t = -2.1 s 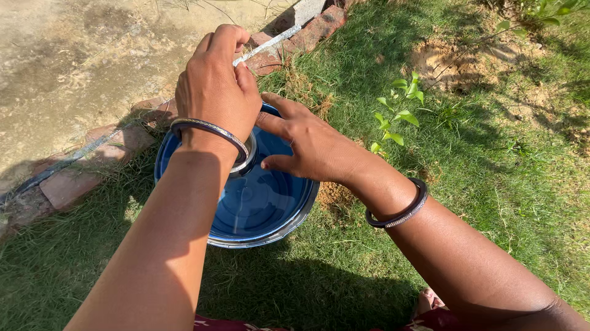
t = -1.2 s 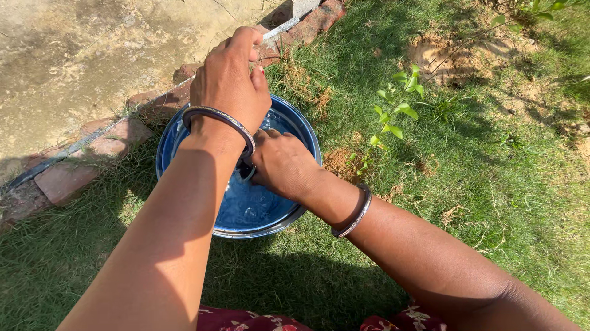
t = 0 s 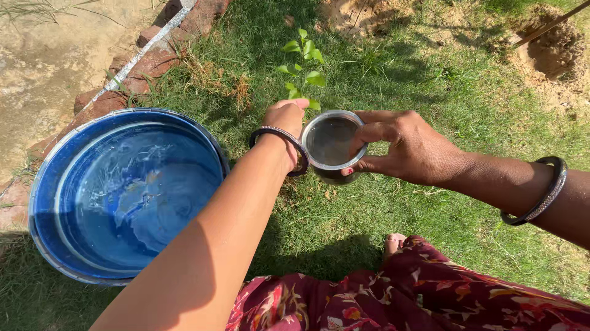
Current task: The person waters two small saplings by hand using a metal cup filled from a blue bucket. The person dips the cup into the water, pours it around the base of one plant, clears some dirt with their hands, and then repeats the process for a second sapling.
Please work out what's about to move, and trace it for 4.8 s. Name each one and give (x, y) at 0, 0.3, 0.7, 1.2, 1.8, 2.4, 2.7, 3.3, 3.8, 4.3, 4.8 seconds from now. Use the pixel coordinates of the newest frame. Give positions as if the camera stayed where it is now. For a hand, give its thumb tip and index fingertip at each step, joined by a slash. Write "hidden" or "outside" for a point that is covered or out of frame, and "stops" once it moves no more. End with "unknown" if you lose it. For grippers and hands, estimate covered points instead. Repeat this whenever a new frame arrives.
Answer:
steel cup: (334, 145) (341, 142) (334, 129) (331, 120) (334, 129) (325, 136) (314, 133) (311, 145) (313, 145) (305, 156) (311, 160)
left hand: (300, 110)/(308, 98) (297, 118)/(302, 113) (289, 123)/(300, 115) (289, 120)/(295, 109) (297, 132)/(299, 106) (327, 155)/(317, 149) (324, 149)/(308, 140) (327, 151)/(310, 135) (330, 158)/(309, 138) (320, 164)/(298, 145) (322, 171)/(305, 131)
right hand: (356, 173)/(353, 155) (359, 165)/(353, 152) (346, 150)/(346, 137) (344, 137)/(345, 126) (339, 142)/(347, 129) (345, 146)/(341, 137) (343, 135)/(328, 130) (313, 125)/(310, 128) (304, 123)/(303, 125) (309, 140)/(299, 140) (314, 132)/(304, 127)

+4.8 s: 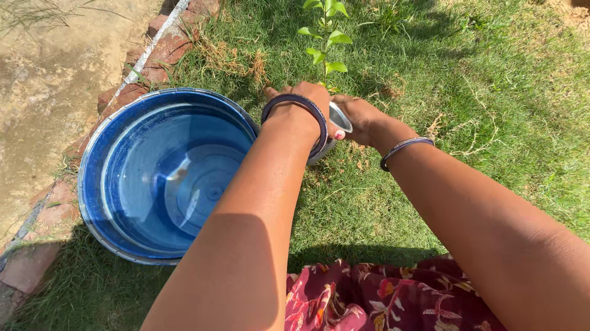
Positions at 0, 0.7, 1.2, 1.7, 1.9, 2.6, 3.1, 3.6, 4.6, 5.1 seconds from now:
steel cup: (328, 131) (325, 118) (365, 104) (363, 116) (361, 117) (365, 121) (368, 127) (369, 129) (378, 132) (378, 132)
left hand: (342, 140)/(318, 102) (328, 131)/(306, 115) (317, 134)/(333, 105) (324, 138)/(339, 99) (322, 141)/(338, 104) (311, 140)/(328, 106) (304, 141)/(326, 115) (314, 135)/(325, 117) (314, 132)/(319, 114) (309, 139)/(319, 109)
right hand: (328, 103)/(317, 100) (351, 125)/(345, 120) (365, 100)/(365, 88) (365, 108)/(362, 100) (359, 110)/(361, 99) (363, 119)/(358, 100) (366, 115)/(358, 100) (367, 112)/(365, 106) (374, 102)/(371, 109) (375, 101)/(373, 109)

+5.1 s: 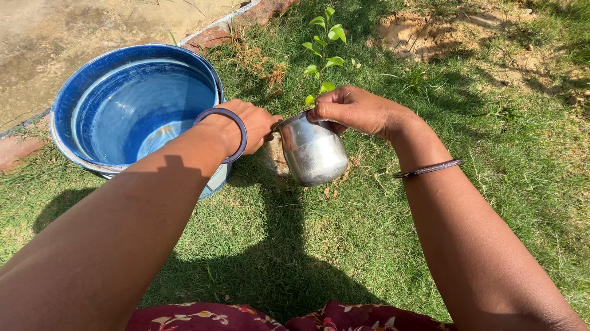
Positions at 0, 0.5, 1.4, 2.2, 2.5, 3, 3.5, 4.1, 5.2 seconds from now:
steel cup: (312, 148) (312, 149) (324, 148) (317, 142) (315, 141) (313, 132) (314, 123) (284, 118) (178, 95)
left hand: (259, 137)/(283, 118) (257, 135)/(269, 131) (255, 141)/(260, 136) (265, 136)/(268, 130) (263, 136)/(268, 131) (255, 135)/(264, 131) (252, 136)/(263, 130) (271, 113)/(268, 92) (199, 108)/(168, 100)
right hand: (310, 113)/(318, 128) (309, 110)/(318, 128) (325, 110)/(330, 124) (321, 106)/(316, 114) (321, 105)/(317, 115) (326, 94)/(326, 113) (335, 83)/(328, 105) (293, 99)/(309, 98) (285, 164)/(283, 159)

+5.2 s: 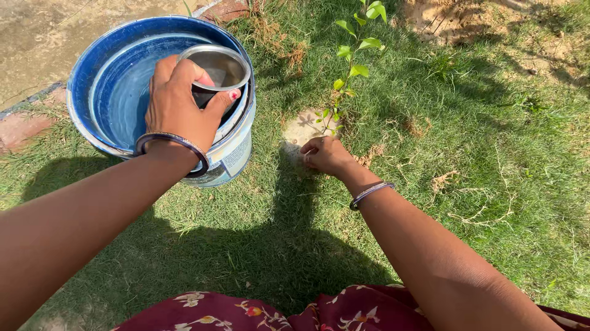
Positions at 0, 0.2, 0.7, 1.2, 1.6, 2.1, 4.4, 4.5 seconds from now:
steel cup: (213, 81) (216, 79) (215, 84) (218, 80) (229, 70) (230, 72) (224, 73) (225, 73)
left hand: (234, 96)/(203, 86) (235, 95)/(208, 86) (234, 102)/(211, 94) (235, 100)/(212, 92) (244, 92)/(225, 86) (243, 85)/(213, 81) (236, 87)/(208, 71) unknown
right hand: (307, 156)/(304, 151) (313, 157)/(308, 161) (320, 139)/(320, 136) (309, 151)/(311, 151) (299, 156)/(297, 156) (300, 139)/(296, 134) (285, 133)/(286, 107) (288, 144)/(285, 119)

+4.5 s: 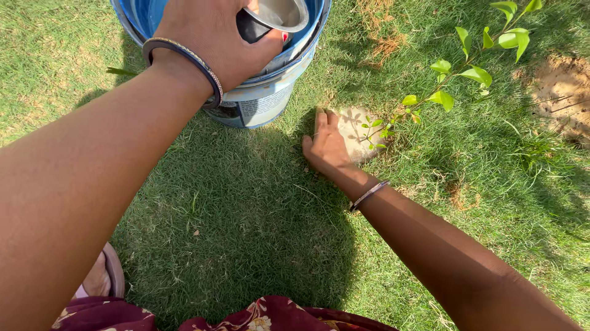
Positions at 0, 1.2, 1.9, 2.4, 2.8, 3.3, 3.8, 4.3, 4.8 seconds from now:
steel cup: (271, 16) (271, 19) (267, 20) (270, 22) (268, 22) (265, 19) (239, 10) (227, 2) outside
right hand: (307, 134)/(321, 108) (320, 147)/(326, 144) (329, 139)/(332, 140) (311, 128)/(317, 115) (320, 158)/(314, 156) (323, 160)/(328, 163) (333, 173)/(331, 172) (367, 132)/(366, 127) (306, 154)/(315, 141)

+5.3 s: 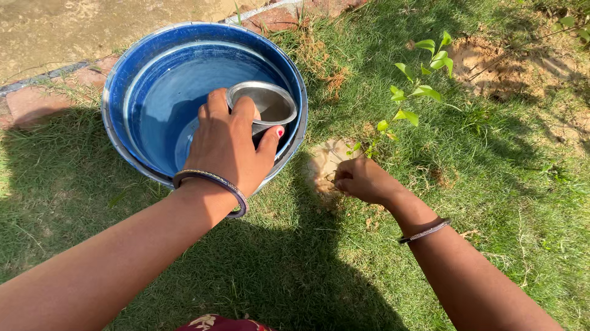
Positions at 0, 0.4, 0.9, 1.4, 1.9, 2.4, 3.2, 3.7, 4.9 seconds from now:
steel cup: (259, 110) (255, 117) (235, 130) (326, 91) (371, 199) (387, 175) (400, 166) (247, 103) (278, 103)
blue bucket: (205, 110) (205, 110) (205, 110) (205, 110) (205, 110) (205, 110) (205, 110) (205, 110) (272, 131)
left hand: (277, 135)/(250, 121) (269, 129)/(244, 115) (243, 99)/(220, 109) (358, 78)/(316, 46) (396, 166)/(363, 175) (393, 137)/(367, 158) (401, 120)/(375, 133) (179, 87)/(167, 38) (203, 103)/(227, 34)
right hand: (340, 183)/(339, 184) (345, 57)/outside (380, 122)/(372, 116) (383, 133)/(375, 127) (359, 169)/(345, 163) (370, 154)/(359, 143) (466, 141)/(399, 131) (242, 99)/(262, 95) (343, 156)/(354, 105)

